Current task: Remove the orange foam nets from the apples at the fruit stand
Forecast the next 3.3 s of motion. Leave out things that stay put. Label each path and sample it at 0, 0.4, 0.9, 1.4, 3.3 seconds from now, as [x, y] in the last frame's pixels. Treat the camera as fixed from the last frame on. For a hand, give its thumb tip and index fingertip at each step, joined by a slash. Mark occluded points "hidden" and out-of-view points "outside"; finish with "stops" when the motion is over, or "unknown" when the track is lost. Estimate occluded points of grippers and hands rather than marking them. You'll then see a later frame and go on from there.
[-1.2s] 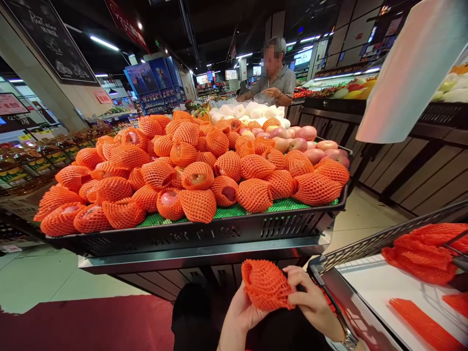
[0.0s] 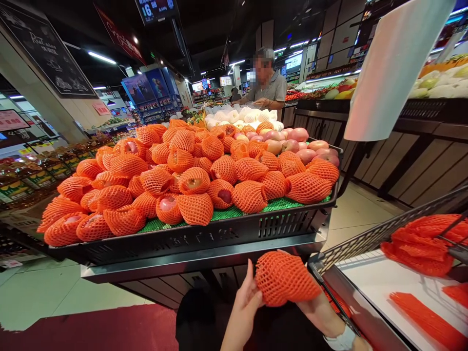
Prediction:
apple in orange foam net: [282, 278] [279, 286] [288, 291] [263, 287] [285, 291]
left hand: [263, 288]/[254, 258] [278, 303]/[265, 264] [262, 274]/[269, 269] [244, 267]/[248, 268] [301, 325]/[277, 273]
right hand: [300, 267]/[275, 254] [290, 275]/[277, 266] [288, 272]/[275, 257] [277, 272]/[260, 266] unknown

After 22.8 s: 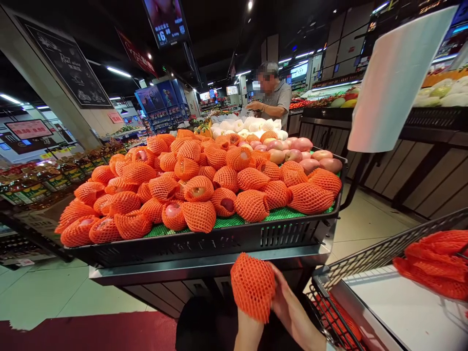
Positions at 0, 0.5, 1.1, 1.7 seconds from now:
apple in orange foam net: [253, 285] [280, 272] [270, 298] [250, 288]
left hand: [259, 284]/[264, 282] [233, 277]/[241, 264] [248, 281]/[255, 275] [228, 273]/[235, 266]
right hand: [285, 280]/[269, 267] [296, 278]/[291, 257] [278, 306]/[267, 282] [269, 329]/[253, 272]

